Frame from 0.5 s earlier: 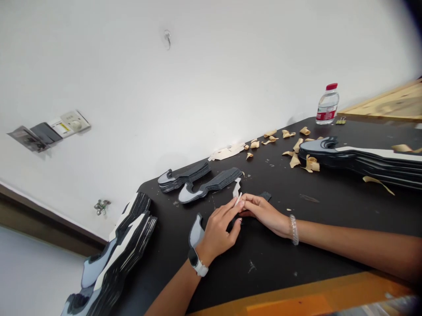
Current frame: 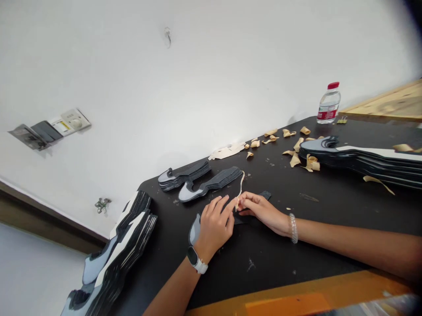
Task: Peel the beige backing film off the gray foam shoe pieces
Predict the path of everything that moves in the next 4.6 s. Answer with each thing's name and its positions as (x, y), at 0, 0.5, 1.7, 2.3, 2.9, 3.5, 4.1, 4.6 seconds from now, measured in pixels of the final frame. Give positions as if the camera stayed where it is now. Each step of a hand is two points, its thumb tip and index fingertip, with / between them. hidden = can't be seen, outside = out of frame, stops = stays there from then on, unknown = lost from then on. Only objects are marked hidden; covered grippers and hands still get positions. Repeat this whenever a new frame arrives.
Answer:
white zigzag overlay strip: (241, 189) (235, 191) (224, 205) (224, 197) (219, 198) (215, 199) (214, 195) (211, 194)
beige backing film: hidden (237, 202) (233, 218) (232, 214) (231, 217) (229, 216) (229, 217) (231, 220)
left hand: (230, 214)/(238, 200) (233, 216)/(234, 199) (216, 202)/(212, 201) (223, 207)/(222, 194) (215, 201)/(210, 202) (207, 204)/(214, 200) (212, 202)/(210, 192) (211, 200)/(207, 193)
right hand: (238, 202)/(241, 205) (238, 201)/(241, 206) (235, 217)/(242, 221) (233, 215)/(239, 220) (235, 221)/(242, 225) (236, 224)/(243, 224) stops

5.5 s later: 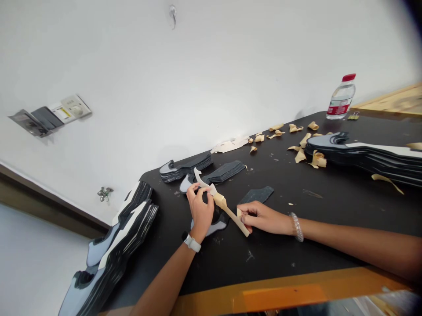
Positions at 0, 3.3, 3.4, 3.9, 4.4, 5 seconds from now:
white zigzag overlay strip: (208, 186) (214, 181) (217, 181) (229, 179) (227, 173) (230, 174)
left hand: (207, 194)/(210, 190) (223, 200)/(222, 184) (225, 201)/(226, 186) (228, 203)/(234, 188) (226, 203)/(229, 189) (224, 201)/(227, 194)
right hand: (241, 221)/(249, 227) (219, 205)/(211, 198) (226, 194)/(215, 189) (233, 165)/(235, 165) (235, 159)/(239, 168) (236, 157)/(238, 163)

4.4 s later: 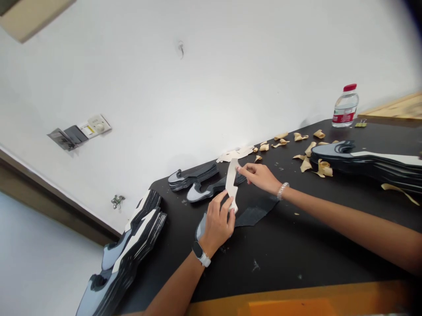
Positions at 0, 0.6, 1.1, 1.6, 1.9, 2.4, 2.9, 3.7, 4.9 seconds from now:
white zigzag overlay strip: (231, 182) (234, 183) (234, 184) (233, 184) (234, 185) (241, 192) (236, 188) (240, 191) (249, 183)
left hand: (231, 211)/(234, 197) (229, 209)/(232, 203) (233, 212)/(237, 204) (233, 212)/(237, 206) (233, 212)/(236, 207) (230, 215)/(236, 208) (228, 214)/(234, 207) (238, 220)/(242, 208) (249, 225)/(246, 202)
right hand: (239, 169)/(243, 177) (240, 167)/(242, 173) (240, 168)/(244, 177) (239, 169)/(243, 180) (240, 170)/(245, 179) (252, 179)/(245, 177) (259, 174)/(249, 172) (248, 182)/(244, 184) (253, 177)/(247, 175)

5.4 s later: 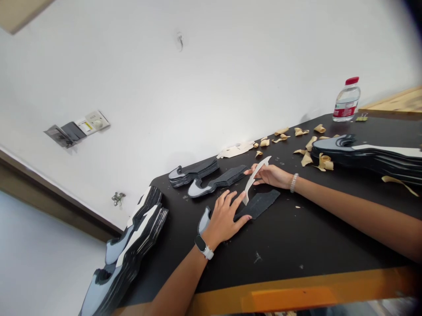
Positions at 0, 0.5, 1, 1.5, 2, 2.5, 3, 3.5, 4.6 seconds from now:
white zigzag overlay strip: (252, 178) (259, 176) (260, 170) (260, 165) (260, 168) (259, 170) (259, 170) (259, 170) (261, 179)
gray and black foam shoe piece: (241, 212) (241, 212) (252, 213) (263, 210) (271, 221) (295, 259) (293, 285) (313, 277) (282, 248)
left hand: (250, 217)/(245, 193) (250, 217)/(240, 191) (265, 224)/(252, 197) (272, 229)/(257, 194) (278, 246)/(270, 204) outside/(300, 240) outside/(335, 290) (329, 310)/(334, 272) (261, 200)/(255, 203)
right hand: (256, 170)/(254, 171) (259, 169)/(258, 170) (262, 166)/(260, 166) (265, 161)/(263, 162) (264, 162)/(263, 163) (263, 163)/(263, 164) (263, 164)/(263, 165) (262, 165)/(261, 166) (258, 167)/(257, 172)

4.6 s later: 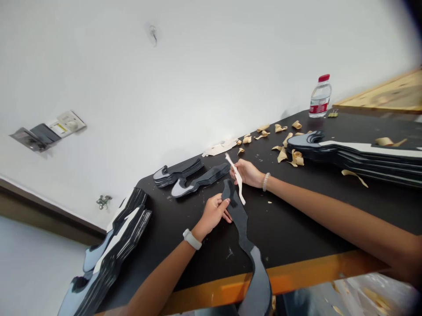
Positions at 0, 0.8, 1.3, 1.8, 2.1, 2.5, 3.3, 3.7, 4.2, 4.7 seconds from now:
white zigzag overlay strip: (237, 177) (233, 212) (234, 211) (236, 213) (236, 213) (236, 213) (236, 213) (236, 214) (237, 215) (239, 219)
gray and black foam shoe piece: (247, 244) (247, 249) (247, 249) (250, 252) (249, 250) (249, 250) (250, 249) (250, 249) (251, 252) (256, 256)
left hand: (234, 199)/(231, 201) (224, 200)/(223, 197) (223, 199)/(223, 198) (225, 201)/(224, 200) (224, 201)/(223, 199) (224, 201)/(224, 199) (225, 201)/(225, 198) (225, 201)/(224, 198) (225, 201)/(225, 199) (222, 198)/(223, 202)
right hand: (234, 166)/(234, 171) (225, 196)/(235, 202) (225, 193)/(235, 199) (226, 196)/(236, 203) (226, 196)/(236, 202) (226, 196)/(235, 201) (225, 196)/(235, 201) (225, 197)/(235, 202) (226, 198)/(236, 202) (223, 199)/(237, 206)

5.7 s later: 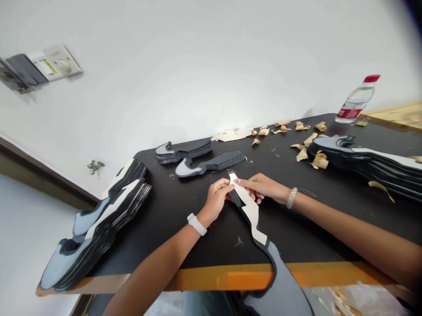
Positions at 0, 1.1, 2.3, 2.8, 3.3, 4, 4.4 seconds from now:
gray and black foam shoe piece: (266, 246) (262, 241) (265, 243) (257, 237) (261, 238) stops
left hand: (235, 186)/(235, 188) (233, 184)/(232, 185) (244, 197)/(241, 188) (240, 192)/(236, 184) (245, 196)/(242, 188) (246, 198)/(242, 191) (250, 200)/(246, 193)
right hand: (235, 182)/(247, 197) (236, 191)/(252, 199) (241, 189)/(250, 196) (244, 197)/(247, 194) (247, 193)/(250, 194) stops

